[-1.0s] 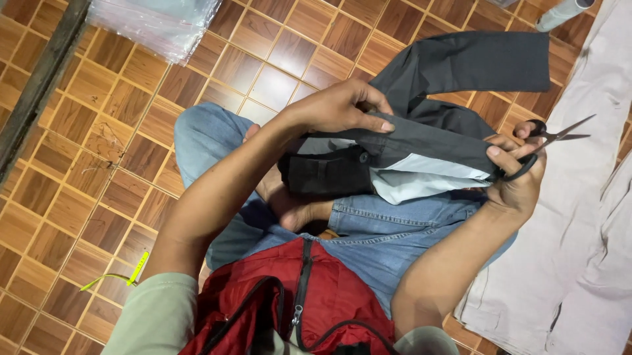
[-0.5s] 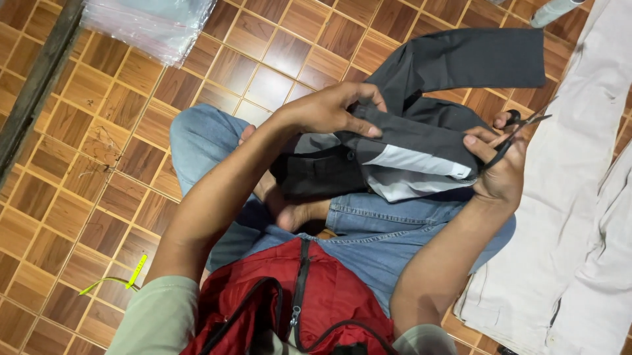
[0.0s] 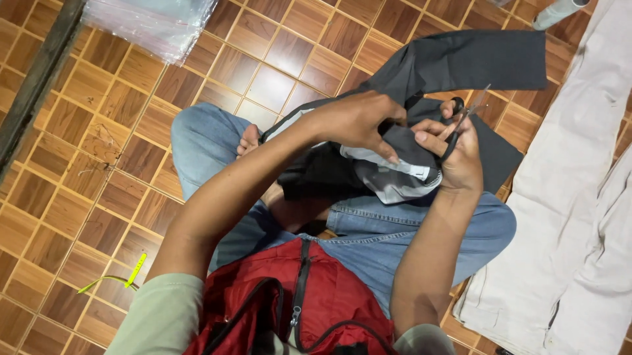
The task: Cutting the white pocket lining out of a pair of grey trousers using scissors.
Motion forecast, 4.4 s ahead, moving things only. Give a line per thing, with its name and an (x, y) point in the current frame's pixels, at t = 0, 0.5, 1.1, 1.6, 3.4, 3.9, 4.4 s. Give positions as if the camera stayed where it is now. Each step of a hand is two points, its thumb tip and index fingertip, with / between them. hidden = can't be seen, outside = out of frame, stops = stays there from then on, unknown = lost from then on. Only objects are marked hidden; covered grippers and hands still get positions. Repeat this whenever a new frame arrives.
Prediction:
grey trousers with white pocket lining: (405, 123) (406, 124) (406, 124) (406, 124) hidden outside (477, 47)
black-handled scissors: (462, 119) (471, 118) (471, 117) (469, 117) hidden hidden outside
left hand: (394, 167)/(401, 132) (389, 155)/(398, 143) (384, 157)/(400, 143) (392, 163)/(406, 139) unknown

